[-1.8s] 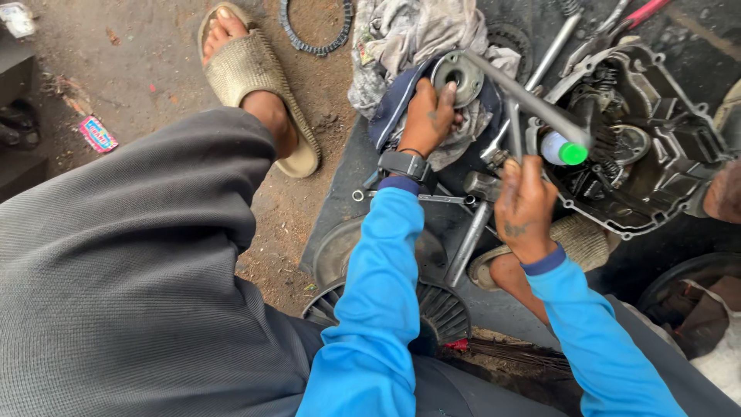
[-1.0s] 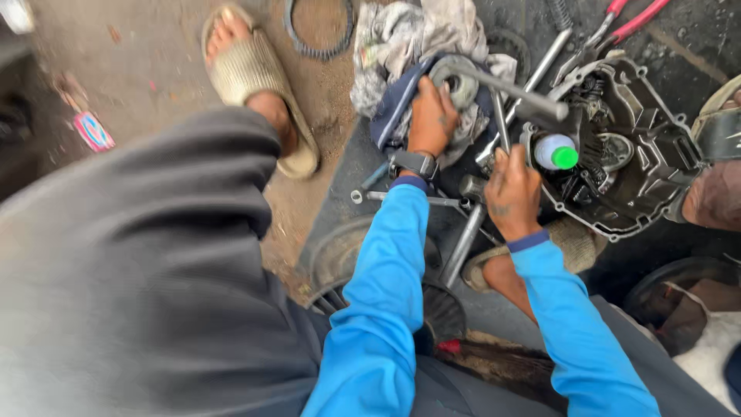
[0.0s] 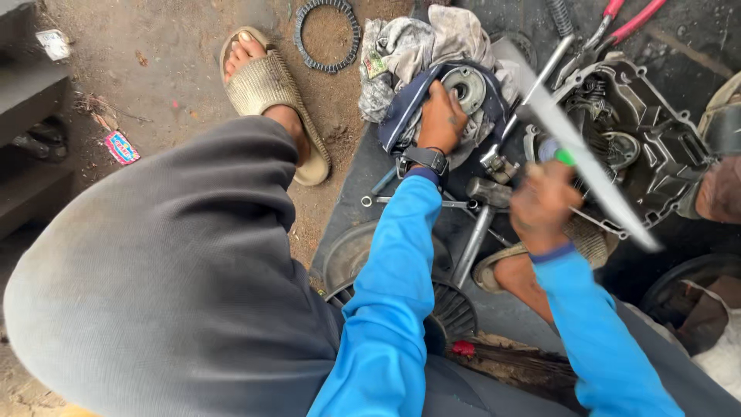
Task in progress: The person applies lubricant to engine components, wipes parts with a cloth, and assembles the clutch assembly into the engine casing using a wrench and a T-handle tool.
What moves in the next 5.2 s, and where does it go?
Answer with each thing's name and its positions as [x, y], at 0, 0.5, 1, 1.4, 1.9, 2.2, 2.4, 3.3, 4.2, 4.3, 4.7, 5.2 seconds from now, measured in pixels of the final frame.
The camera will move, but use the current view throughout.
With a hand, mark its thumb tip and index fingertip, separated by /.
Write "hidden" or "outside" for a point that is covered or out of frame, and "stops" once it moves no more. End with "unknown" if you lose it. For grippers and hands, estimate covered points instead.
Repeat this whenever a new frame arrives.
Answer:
metal T-handle wrench: [564, 145] [514, 125] [545, 129] [577, 117] [559, 134] [580, 142] [527, 116] [583, 151] [516, 124] [548, 125] [568, 134] [514, 131]
round metal clutch hub: [462, 89] [461, 100] [460, 98] [471, 101] [465, 97] [464, 104] [469, 106] [458, 104] [463, 108] [460, 107] [457, 104] [462, 103]
left hand: [454, 93]/[443, 93] [453, 99]/[443, 95] [451, 103]/[443, 100] [463, 102]/[451, 98] [459, 97]/[447, 93] [458, 101]/[448, 94] [460, 106]/[451, 93] [452, 103]/[440, 93] [455, 106]/[445, 92] [452, 109]/[442, 96] [449, 105]/[439, 95] [455, 102]/[446, 95]
right hand: [533, 158]/[531, 157] [513, 165]/[523, 176] [536, 177]/[538, 180] [546, 170]/[547, 180] [533, 163]/[533, 169] [540, 166]/[541, 168] [525, 157]/[527, 161] [543, 169]/[542, 171] [516, 161]/[521, 173] [532, 172]/[533, 178] [533, 170]/[534, 179] [514, 158]/[520, 168]

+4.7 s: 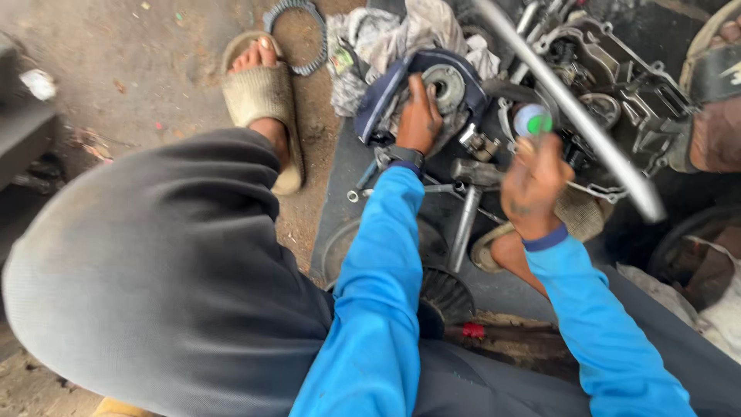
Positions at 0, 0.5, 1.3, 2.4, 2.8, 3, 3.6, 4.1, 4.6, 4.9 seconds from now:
metal T-handle wrench: [552, 107] [497, 109] [494, 99] [486, 130] [496, 126] [548, 154] [553, 125] [500, 127] [512, 84] [523, 83]
round metal clutch hub: [442, 88] [448, 86] [445, 86] [450, 93] [447, 103] [446, 96] [443, 91] [446, 76] [441, 75] [429, 76]
left hand: [434, 90]/[424, 81] [440, 86]/[430, 79] [437, 86]/[429, 72] [439, 92]/[428, 72] [439, 103]/[429, 85] [437, 96]/[429, 83] [444, 86]/[432, 69] [428, 59]/[430, 60] [425, 71]/[423, 69] [415, 69]/[415, 66]
right hand: [519, 147]/[523, 157] [500, 137]/[507, 147] [491, 138]/[498, 149] [491, 153]/[494, 154] [489, 160]/[492, 162] [509, 165]/[502, 171] [527, 152]/[520, 150] [500, 156]/[506, 139] [511, 174]/[502, 180] [527, 168]/[521, 178]

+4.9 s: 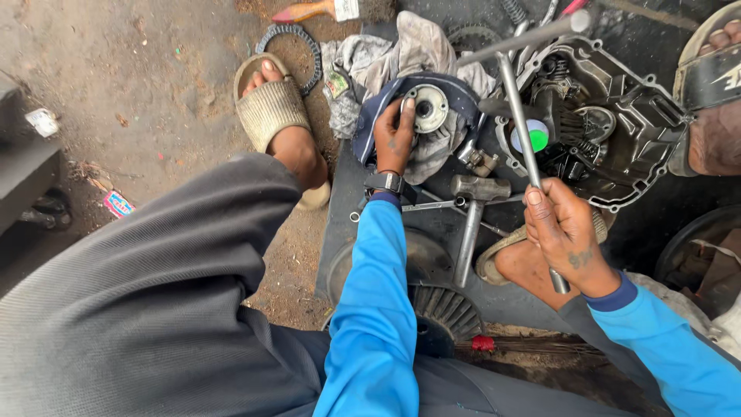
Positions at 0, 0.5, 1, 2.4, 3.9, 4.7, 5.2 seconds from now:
metal T-handle wrench: [518, 116] [520, 176] [507, 173] [544, 198] [513, 187] [499, 157] [474, 243]
round metal clutch hub: [425, 108] [430, 114] [430, 115] [434, 123] [439, 121] [400, 140] [499, 398]
left hand: [411, 104]/[410, 99] [423, 85]/[410, 97] [418, 84]/[413, 96] [425, 88]/[418, 108] [430, 86]/[421, 105] [381, 111]/[380, 138] [306, 358]/[477, 296]
right hand: [531, 197]/[526, 207] [515, 254]/[505, 267] [502, 240]/[489, 246] [507, 255]/[510, 246] [502, 238]/[505, 247] [499, 227]/[488, 238] [415, 228]/[426, 231]

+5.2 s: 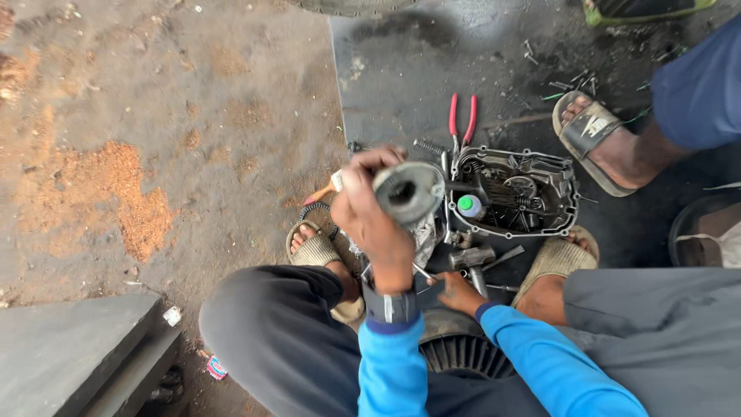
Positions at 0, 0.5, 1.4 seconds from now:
round metal clutch hub: [409, 192] [436, 300] [463, 252]
left hand: [343, 168]/[391, 165] [325, 336]/[397, 295] [380, 226]/[427, 246]
right hand: [427, 278]/[437, 280] [554, 268]/[522, 241] [506, 262]/[501, 253]

